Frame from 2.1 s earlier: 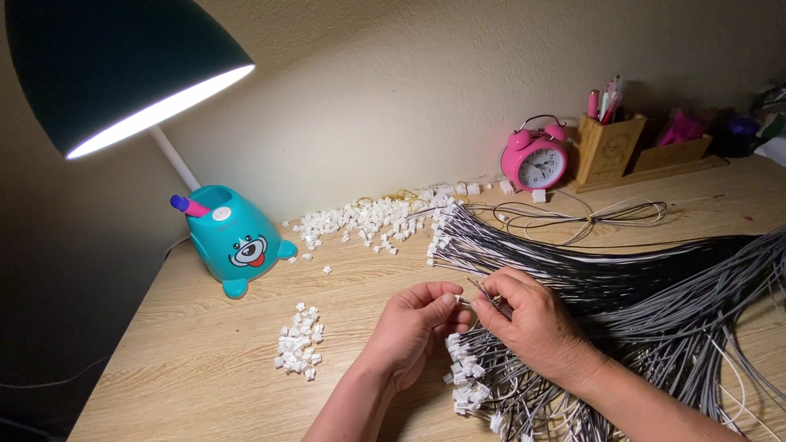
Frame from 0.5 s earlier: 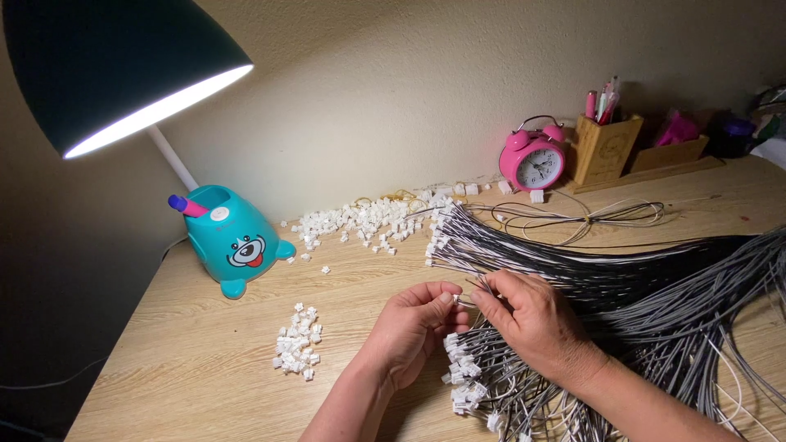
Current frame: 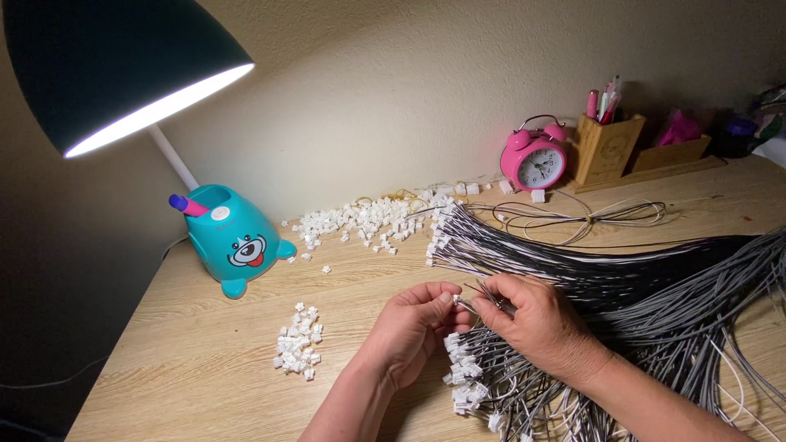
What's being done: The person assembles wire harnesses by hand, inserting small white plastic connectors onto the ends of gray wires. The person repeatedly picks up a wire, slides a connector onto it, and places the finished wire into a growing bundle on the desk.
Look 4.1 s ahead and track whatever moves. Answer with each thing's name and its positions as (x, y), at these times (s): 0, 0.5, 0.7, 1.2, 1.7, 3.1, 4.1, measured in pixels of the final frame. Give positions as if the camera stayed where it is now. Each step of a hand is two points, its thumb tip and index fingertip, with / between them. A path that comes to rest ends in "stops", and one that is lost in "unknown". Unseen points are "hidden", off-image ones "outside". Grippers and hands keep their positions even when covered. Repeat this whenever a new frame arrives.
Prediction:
white connector with wires: (456, 298) (458, 299) (461, 298) (466, 301) (464, 318) hidden hidden
left hand: (451, 296)/(457, 292) (453, 297)/(458, 292) (457, 299)/(461, 293) (462, 301)/(464, 296) (463, 311)/(464, 314) (432, 260)/(426, 268) (455, 302)/(454, 291)

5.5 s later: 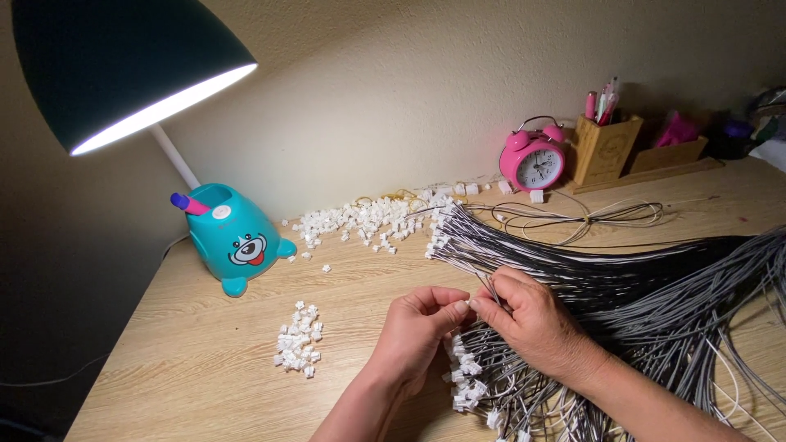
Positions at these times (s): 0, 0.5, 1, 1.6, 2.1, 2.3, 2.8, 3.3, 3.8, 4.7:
white connector with wires: hidden hidden hidden hidden hidden hidden (444, 289) (449, 294) (454, 296) (461, 302)
left hand: (469, 307)/(466, 300) (472, 311)/(467, 321) (461, 290)/(464, 301) (429, 283)/(436, 276) (426, 254)/(430, 258) (431, 252)/(427, 252) (452, 299)/(437, 289) (456, 300)/(449, 289) (454, 298)/(454, 289) (458, 304)/(457, 296)
right hand: (474, 299)/(491, 310) (472, 300)/(472, 302) (469, 307)/(478, 313) (475, 295)/(481, 304) (474, 295)/(480, 305) (474, 295)/(481, 306) (473, 296)/(477, 302) (474, 295)/(472, 293) (478, 294)/(480, 293) (473, 302)/(483, 306)

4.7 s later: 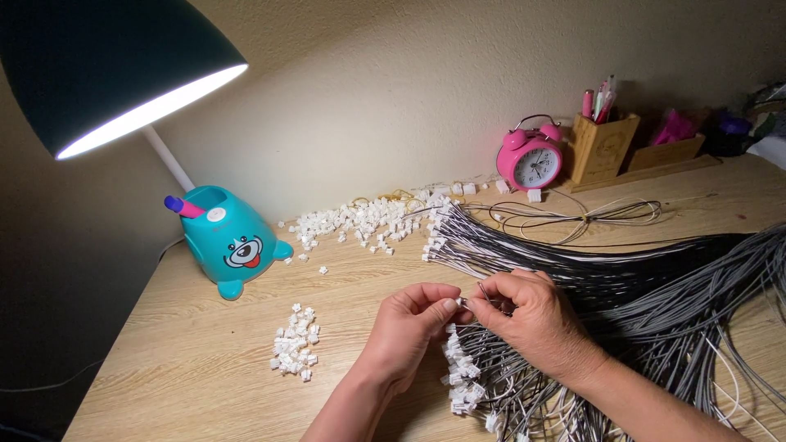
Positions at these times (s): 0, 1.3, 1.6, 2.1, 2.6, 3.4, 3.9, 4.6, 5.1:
white connector with wires: hidden hidden hidden hidden hidden (438, 294) (454, 301) (458, 300) (461, 301)
left hand: (456, 304)/(455, 296) (454, 303)/(459, 295) (469, 302)/(470, 305) (462, 300)/(460, 314) (423, 258)/(416, 253) (439, 298)/(440, 289) (455, 303)/(452, 297) stops
right hand: (471, 302)/(481, 306) (469, 308)/(463, 306) (468, 316)/(462, 314) (473, 295)/(474, 304) (462, 309)/(471, 318) (473, 299)/(473, 296) (472, 301)/(471, 303) (478, 303)/(478, 307) (477, 302)/(480, 310)

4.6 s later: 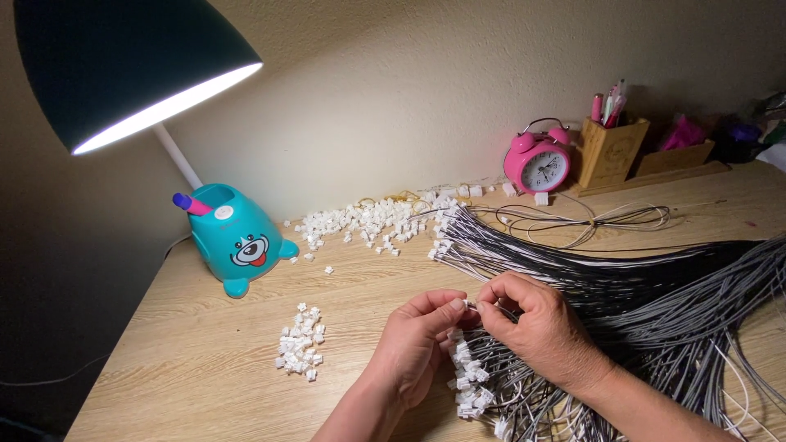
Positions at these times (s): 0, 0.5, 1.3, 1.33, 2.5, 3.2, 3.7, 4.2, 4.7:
left hand: (464, 306)/(462, 300) (466, 307)/(465, 301) (461, 305)/(461, 299) (460, 304)/(461, 299) (462, 308)/(461, 302) (467, 312)/(468, 306) (466, 317)/(469, 312) (415, 265)/(415, 257) (435, 267)/(431, 272)
right hand: (485, 306)/(485, 310) (485, 305)/(488, 313) (484, 304)/(483, 311) (485, 302)/(485, 308) (481, 308)/(483, 315) (480, 310)/(482, 315) (485, 293)/(473, 289) (469, 315)/(475, 303) (470, 303)/(470, 303)

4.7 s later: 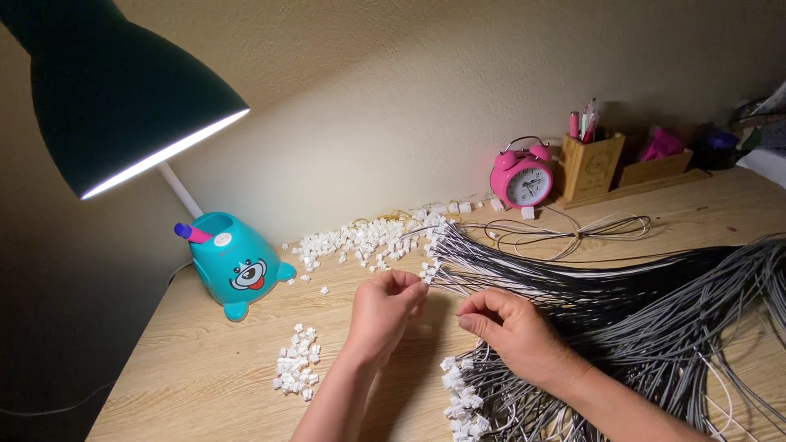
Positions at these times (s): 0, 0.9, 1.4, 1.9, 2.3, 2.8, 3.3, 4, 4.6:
white connector with wires: (426, 281) (449, 328) (451, 327) (454, 326) (454, 329) (453, 329) (448, 329) (456, 330) hidden
left hand: (424, 285)/(420, 290) (446, 327)/(448, 324) (448, 327)/(448, 324) (449, 325)/(455, 321) (450, 323)/(455, 330) (450, 323)/(452, 329) (443, 327)/(445, 323) (454, 331)/(454, 326) (436, 362)/(461, 353)
right hand: (458, 319)/(458, 319) (459, 328)/(464, 337) (459, 328)/(468, 339) (462, 324)/(465, 339) (462, 323)/(468, 336) (462, 327)/(466, 334) (467, 332)/(470, 340) (462, 328)/(466, 338) (464, 341)/(475, 349)

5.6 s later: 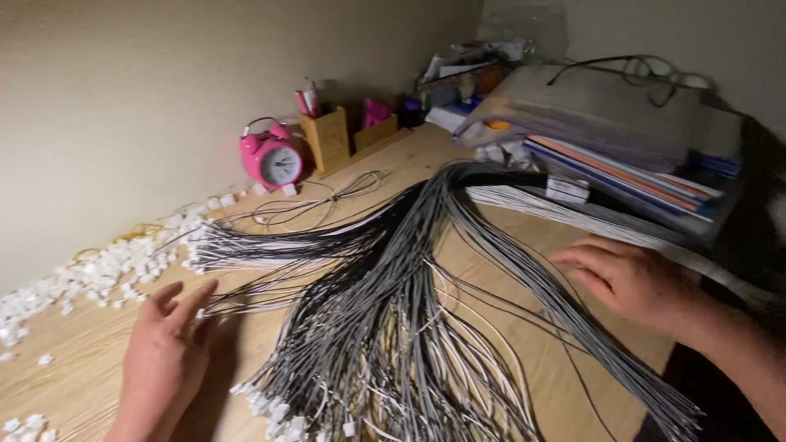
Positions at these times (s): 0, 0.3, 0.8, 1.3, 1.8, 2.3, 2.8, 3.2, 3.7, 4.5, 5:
long bundle of loose gray wires: (540, 282) (540, 282) (540, 282) (540, 282) (611, 307) (625, 287) (600, 276) (594, 272) (561, 287) stops
few gray wire strands: (540, 319) (540, 319) (540, 319) (540, 319) (540, 319) (582, 304) (590, 309) (433, 238) (340, 288) (333, 291) (336, 273)
left hand: (211, 322)/(211, 283) (206, 322)/(206, 287) (281, 354)/(273, 298) (314, 376)/(306, 324) (425, 389)/(433, 353) (565, 367)/(560, 361) (597, 366)/(579, 349) (442, 249)/(444, 250) (334, 289)/(337, 294) (345, 296)/(354, 298) (301, 293)/(304, 299)
right hand: (574, 272)/(551, 257) (704, 355)/(650, 312) (735, 355)/(684, 334) outside outside/(672, 434) outside/(687, 345) (716, 421)/(671, 397) outside/(640, 425) unknown

